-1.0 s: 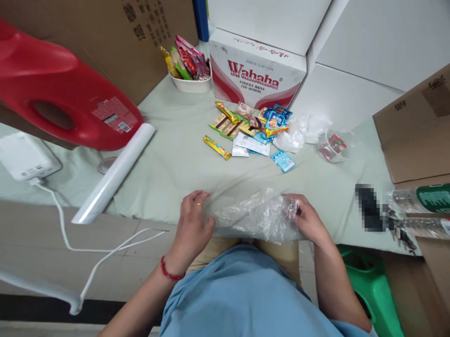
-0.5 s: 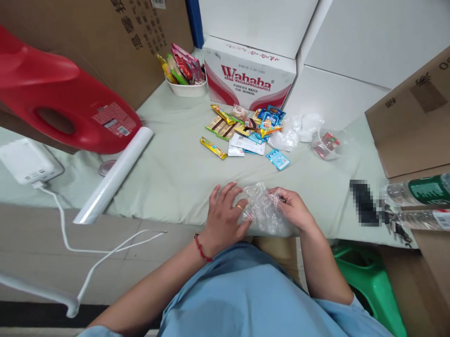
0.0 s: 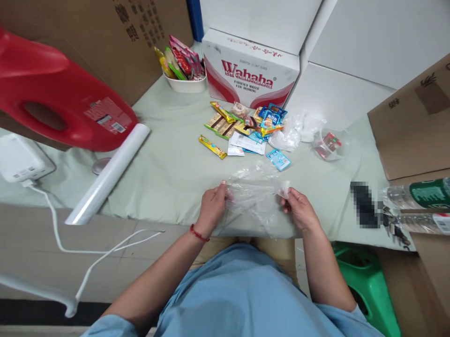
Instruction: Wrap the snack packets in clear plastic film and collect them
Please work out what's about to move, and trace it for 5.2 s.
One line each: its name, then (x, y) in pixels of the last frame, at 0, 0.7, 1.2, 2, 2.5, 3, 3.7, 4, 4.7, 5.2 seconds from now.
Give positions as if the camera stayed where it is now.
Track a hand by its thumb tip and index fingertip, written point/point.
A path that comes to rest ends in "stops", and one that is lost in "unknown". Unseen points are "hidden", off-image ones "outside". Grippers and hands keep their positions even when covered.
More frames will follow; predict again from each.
clear plastic film sheet: (255, 197) (237, 179) (246, 173) (249, 186) (249, 186) (249, 186) (249, 186) (249, 186) (249, 186) (249, 179)
brown and yellow snack packet: (250, 123) (250, 123) (250, 123) (250, 123) (250, 123) (244, 130) (242, 179) (243, 180) (248, 179) (248, 179)
left hand: (227, 180)/(232, 198) (205, 174)/(199, 170) (220, 181)/(224, 173) (226, 206)/(222, 180) (227, 208)/(227, 184) (225, 205)/(226, 186) (227, 211)/(225, 182) (228, 214)/(223, 181) (214, 199)/(221, 186) (212, 210)/(225, 195)
right hand: (285, 191)/(282, 198) (272, 162)/(275, 166) (284, 164)/(285, 167) (306, 191)/(298, 195) (247, 115)/(258, 121) (253, 129)/(238, 125) (248, 181)/(240, 172) (251, 180)/(242, 172) (274, 211)/(265, 209) (269, 173)/(267, 175)

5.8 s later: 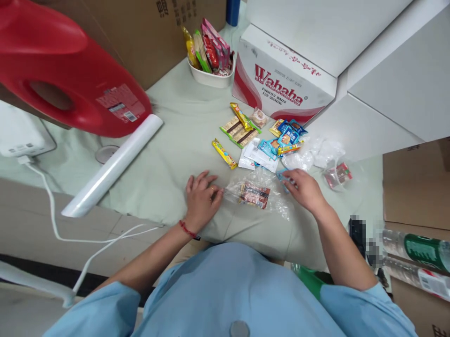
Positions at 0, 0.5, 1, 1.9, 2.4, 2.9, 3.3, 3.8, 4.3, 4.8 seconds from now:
clear plastic film sheet: (256, 192) (255, 191) (256, 191) (257, 191) (263, 197) (258, 192) (254, 188) (272, 206) (341, 191) (337, 196)
brown and yellow snack packet: (255, 195) (255, 195) (255, 195) (258, 190) (258, 192) (255, 191) (253, 191) (271, 206) (336, 193) (337, 195)
left hand: (221, 189)/(220, 195) (220, 194)/(222, 184) (237, 177)/(228, 162) (254, 193)/(263, 189) (251, 202)/(262, 196) (252, 214)/(263, 204) (238, 222)/(240, 217) (285, 215)/(270, 198) (273, 213)/(267, 203) (286, 206)/(289, 200)
right hand: (282, 181)/(278, 178) (247, 170)/(244, 173) (246, 159)/(249, 169) (265, 199)/(256, 194) (279, 194)/(279, 196) (226, 187)/(237, 175) (258, 189)/(253, 185) (285, 209)/(283, 199) (365, 186)/(366, 183) (370, 213)/(379, 207)

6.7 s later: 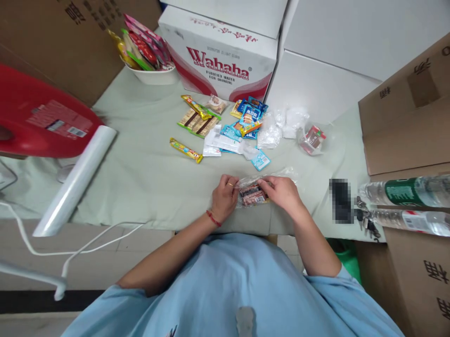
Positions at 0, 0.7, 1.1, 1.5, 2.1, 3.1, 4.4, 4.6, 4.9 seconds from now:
brown and yellow snack packet: (253, 195) (264, 196) (265, 194) (268, 193) (267, 193) (257, 193) (255, 192) stops
left hand: (237, 183)/(240, 181) (234, 181)/(233, 178) (229, 199)/(229, 193) (254, 202)/(267, 199) (251, 201)/(265, 197) (237, 197)/(240, 198) (229, 196)/(227, 197) (228, 202)/(227, 204) (236, 197)/(231, 199)
right hand: (259, 182)/(260, 186) (270, 185)/(275, 195) (278, 195)/(281, 198) (277, 185)/(279, 189) (264, 173)/(259, 171) (260, 202)/(247, 200) (261, 201)/(247, 198) (261, 200)/(248, 200) (259, 200)/(246, 202)

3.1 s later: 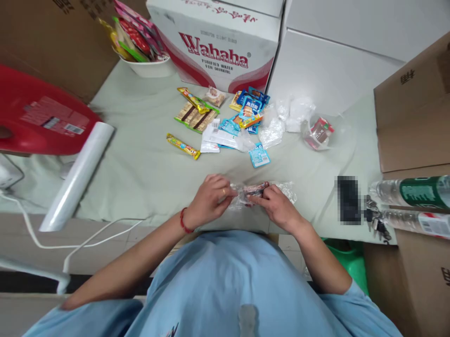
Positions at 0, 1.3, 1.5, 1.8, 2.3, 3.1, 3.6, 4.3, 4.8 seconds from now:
clear plastic film sheet: (259, 194) (255, 193) (256, 192) (255, 192) (252, 192) (267, 189) (256, 191) (259, 178) (339, 131)
brown and yellow snack packet: (256, 192) (254, 190) (254, 190) (251, 190) (249, 190) (256, 189) (255, 189) (258, 178) (339, 131)
left hand: (234, 196)/(237, 197) (227, 194)/(225, 195) (226, 200)/(224, 202) (234, 195)/(229, 197) (237, 202)/(236, 201) (254, 195)/(258, 191) (254, 196)/(254, 183) (259, 202)/(257, 187) (213, 201)/(210, 194)
right hand: (260, 200)/(246, 198) (261, 199)/(245, 197) (260, 199)/(247, 199) (258, 199)/(244, 201) (253, 199)/(240, 200) (283, 189)/(288, 179) (265, 195)/(257, 192) (260, 190)/(262, 176) (354, 118)/(347, 127)

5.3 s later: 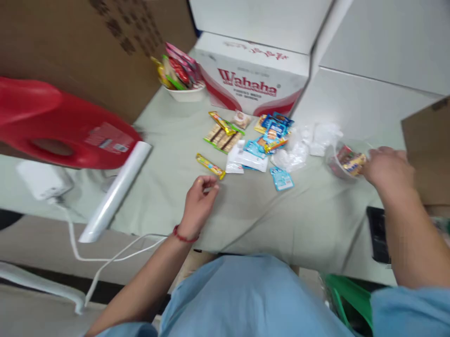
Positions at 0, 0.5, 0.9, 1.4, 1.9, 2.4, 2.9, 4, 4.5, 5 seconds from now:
white plastic bowl: (186, 92) (185, 87) (184, 123) (238, 150) (219, 128) (130, 152) (142, 161) stops
bunch of pink, red, green and yellow snack packets: (177, 70) (178, 70) (177, 106) (219, 122) (262, 135) stops
white paper cup: hidden hidden hidden (188, 72) (188, 72) (188, 72) (188, 72) (246, 198) (270, 208) (266, 204)
large crumpled wad of plastic film: hidden hidden hidden hidden hidden hidden hidden (249, 198) (297, 174) (342, 153)
left hand: (218, 186)/(215, 181) (193, 105)/(192, 90) (191, 135)/(190, 133) (226, 155)/(221, 155) (198, 147)/(194, 156) (156, 178)/(154, 177) (190, 214)/(193, 203) (242, 202)/(233, 182) (278, 222)/(267, 197) (257, 201)/(248, 193)
right hand: (361, 153)/(360, 158) (347, 235)/(343, 222) (346, 228)/(345, 221) (348, 228)/(346, 221) (349, 229)/(345, 222) (339, 215)/(335, 210) (203, 104)/(200, 100) (258, 226)/(247, 219) (266, 218)/(262, 199) (324, 168)/(343, 150)

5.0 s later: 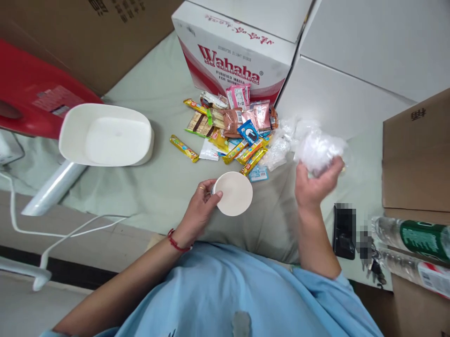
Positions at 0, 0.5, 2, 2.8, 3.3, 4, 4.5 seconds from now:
white paper cup: (233, 194) (253, 203) hidden (379, 131) stops
large crumpled wad of plastic film: (319, 151) (289, 139) stops
small crumpled piece of plastic film: hidden hidden hidden (250, 205) (234, 202) (240, 212) (239, 205)
small folded piece of plastic film: hidden hidden hidden (253, 200) (279, 177) stops
left hand: (223, 189)/(218, 182) (242, 197)/(243, 194) (202, 204)/(202, 205) (243, 205)/(240, 202) (224, 194)/(221, 198) (209, 183)/(212, 193) (223, 202)/(223, 199)
right hand: (295, 163)/(316, 147) (266, 230)/(264, 212) unknown

